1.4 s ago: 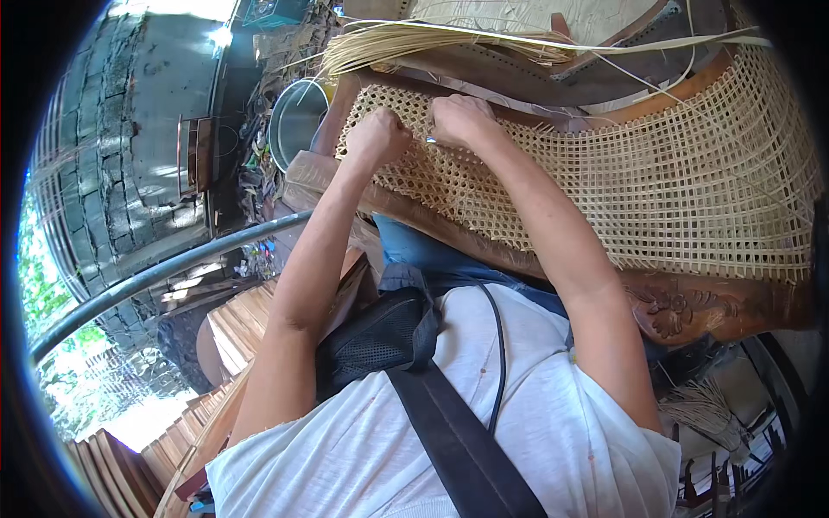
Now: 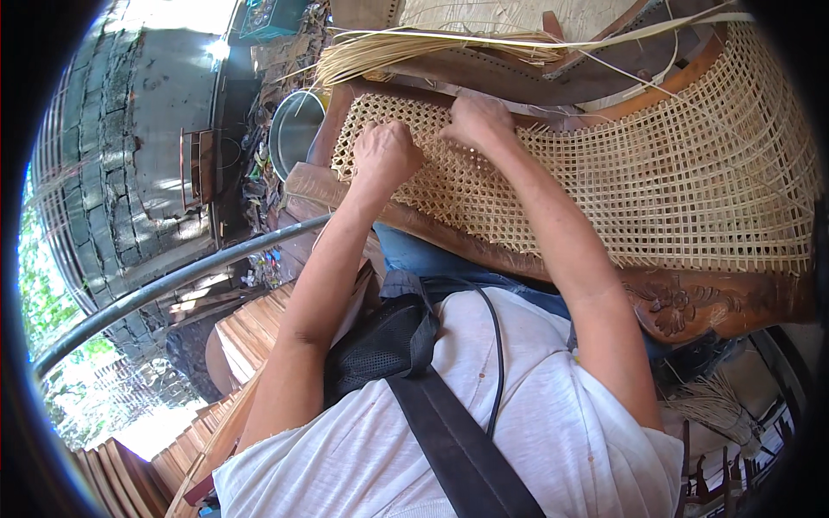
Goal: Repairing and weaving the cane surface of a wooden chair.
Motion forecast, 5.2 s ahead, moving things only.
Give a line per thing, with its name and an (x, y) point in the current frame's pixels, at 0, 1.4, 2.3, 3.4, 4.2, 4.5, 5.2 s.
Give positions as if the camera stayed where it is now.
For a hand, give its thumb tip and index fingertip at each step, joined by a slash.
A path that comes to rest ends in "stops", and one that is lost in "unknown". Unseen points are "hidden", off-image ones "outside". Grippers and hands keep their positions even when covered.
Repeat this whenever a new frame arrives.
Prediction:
left hand: (411, 144)/(402, 145) (419, 135)/(403, 136) (413, 137)/(401, 133) (410, 136)/(399, 136) (420, 147)/(411, 146) (466, 108)/(467, 101) (421, 126)/(412, 130)
right hand: (442, 134)/(465, 127) (447, 131)/(443, 125) (444, 137)/(436, 132) (442, 133)/(440, 131) (486, 110)/(502, 109) (496, 94)/(516, 101) (456, 121)/(451, 122)

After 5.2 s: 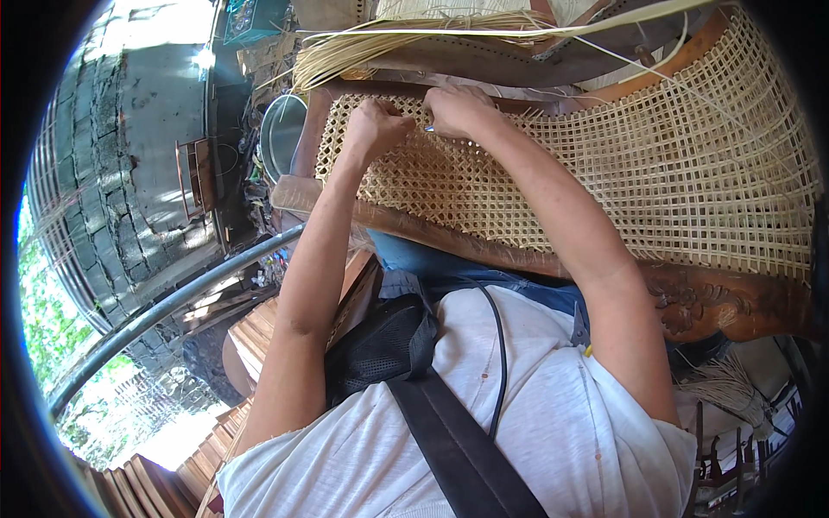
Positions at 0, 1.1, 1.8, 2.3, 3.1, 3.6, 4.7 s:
small metal knife: (430, 128) hidden hidden (453, 116) hidden hidden hidden
long thin cane strand: hidden (469, 88) (447, 102) (439, 107) (454, 100) (464, 96) (440, 110)
left hand: (407, 122)/(399, 126) (461, 90)/(458, 98) (434, 86)/(434, 91) (423, 112)/(411, 116) (425, 117)/(416, 114) (448, 101)/(444, 100) (437, 116)/(429, 113)
right hand: (444, 113)/(439, 113) (478, 86)/(499, 84) (423, 141)/(427, 143) (466, 118)/(469, 115) (451, 117)/(452, 113) (481, 88)/(498, 87) (448, 108)/(457, 91)

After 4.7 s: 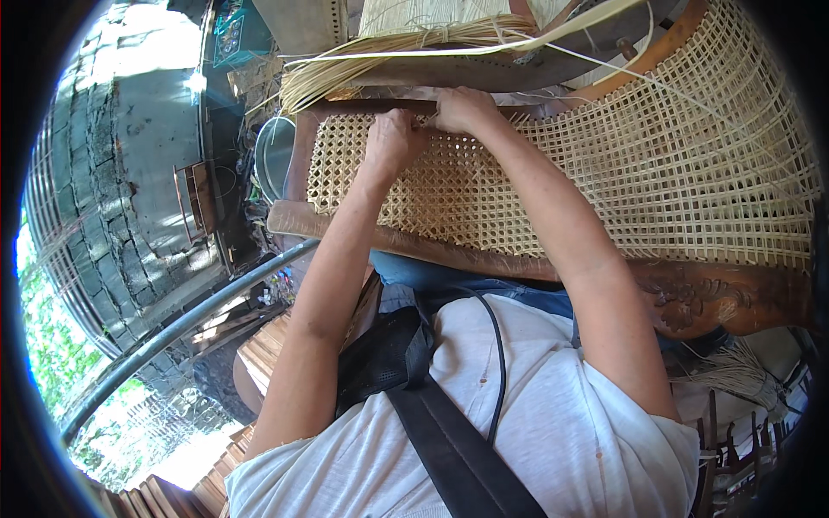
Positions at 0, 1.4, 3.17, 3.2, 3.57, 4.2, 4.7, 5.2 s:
small metal knife: hidden hidden (396, 100) (395, 96) (424, 91) (435, 100) (435, 99) (425, 89)
yellow-handled pliers: (578, 342) (578, 342) (589, 336) (595, 330) (500, 161) (490, 146) (474, 151) (478, 144)
long thin cane strand: (426, 123) (434, 114) hidden hidden hidden (327, 243) (327, 241) (320, 254)
left hand: (423, 130)/(416, 127) (427, 114)/(425, 126) (413, 125)/(416, 124) (402, 114)/(400, 113) (427, 105)/(416, 106) (438, 115)/(421, 114) (436, 112)/(418, 115) (427, 108)/(413, 108)
right hand: (434, 120)/(442, 102) (450, 108)/(448, 98) (585, 349)/(586, 326) (588, 344)/(587, 322) (481, 146)/(481, 148) (467, 133)/(471, 133) (454, 136)/(445, 121) (456, 118)/(455, 107)

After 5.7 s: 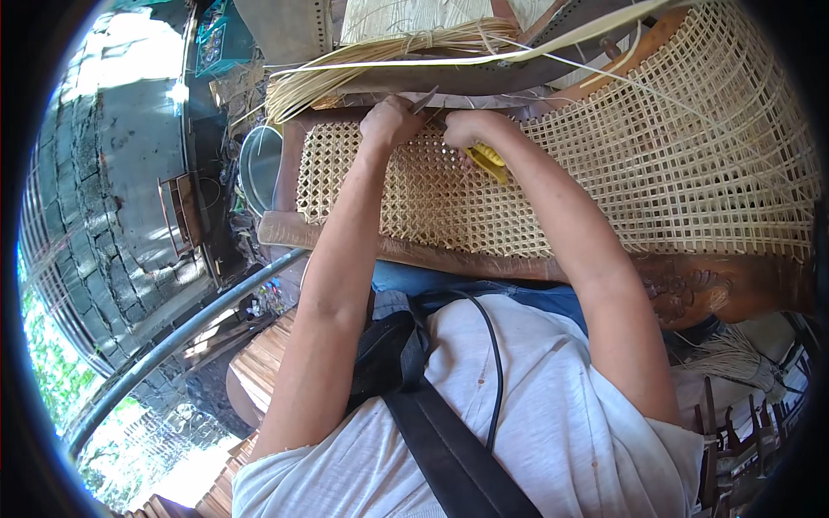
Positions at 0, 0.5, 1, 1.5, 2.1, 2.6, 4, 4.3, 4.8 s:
small metal knife: (422, 102) (431, 104) (424, 104) (423, 95) (321, 215) (329, 207) (264, 154) stops
yellow-handled pliers: (479, 154) (479, 155) (460, 157) (507, 180) (401, 268) (381, 259) (587, 358) stops
long thin cane strand: (306, 269) (314, 252) (307, 267) (321, 243) hidden hidden (327, 241) stops
left hand: (427, 121)/(408, 116) (437, 119)/(412, 115) (429, 125)/(408, 118) (421, 114)/(410, 107) (328, 230)/(317, 226) (331, 226)/(323, 220) (272, 163)/(270, 168) stops
right hand: (457, 138)/(460, 147) (456, 136)/(450, 135) (439, 141)/(432, 134) (493, 161)/(490, 151) (380, 246)/(382, 242) (360, 240)/(361, 240) (341, 210)/(334, 206) (347, 202)/(341, 199) (354, 209)/(345, 209)

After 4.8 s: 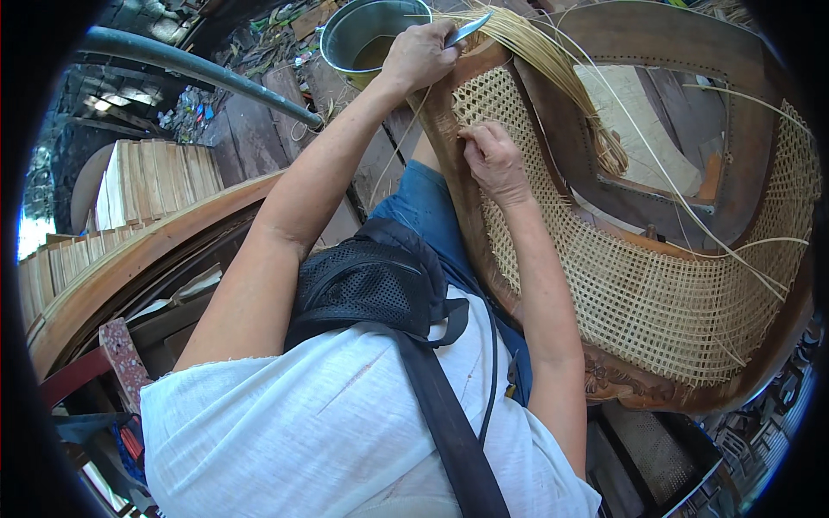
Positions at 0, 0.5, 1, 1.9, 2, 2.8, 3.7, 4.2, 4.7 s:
small metal knife: (466, 31) (469, 31) (470, 33) (472, 32) (471, 33) (475, 32) (413, 118) (404, 117) (520, 241)
long thin cane strand: (407, 133) (404, 132) (401, 139) (400, 141) (401, 139) (401, 127) (543, 192) (545, 203) (542, 245)
left hand: (463, 44)/(449, 39) (463, 44)/(451, 38) (464, 45)/(453, 38) (467, 46)/(455, 39) (467, 44)/(456, 37) (466, 45)/(466, 40) (397, 142)/(396, 144) (385, 140)/(387, 142) (512, 259)/(513, 255)
right hand: (471, 141)/(465, 133) (472, 137)/(475, 135) (468, 131)/(472, 134) (471, 130)/(475, 128) (473, 130)/(475, 128) (463, 132)/(487, 131) (663, 260)/(660, 261) (665, 275)/(661, 276) (519, 287)/(536, 252)

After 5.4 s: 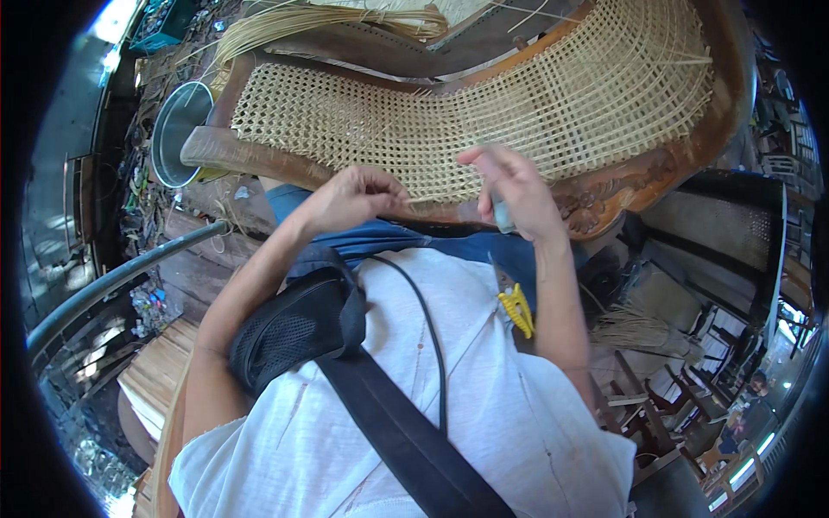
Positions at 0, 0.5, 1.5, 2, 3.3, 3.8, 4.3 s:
small metal knife: (501, 214) (619, 196) (625, 204) (642, 223) (602, 199) (631, 239) (628, 234)
long thin cane strand: (440, 197) (473, 148) (500, 122) (494, 118) (508, 139) (518, 157) (515, 159)
left hand: (396, 206)/(406, 205) (349, 120)/(352, 120) (395, 74)/(381, 70) (354, 60)/(350, 62) (438, 99)/(430, 91) (427, 103)/(416, 97) (425, 105)/(418, 97)
right hand: (476, 157)/(464, 170) (589, 197)/(595, 208) (607, 198)/(611, 207) (622, 211)/(622, 225) (587, 195)/(592, 203) (615, 235)/(618, 247) (611, 226)/(615, 236)

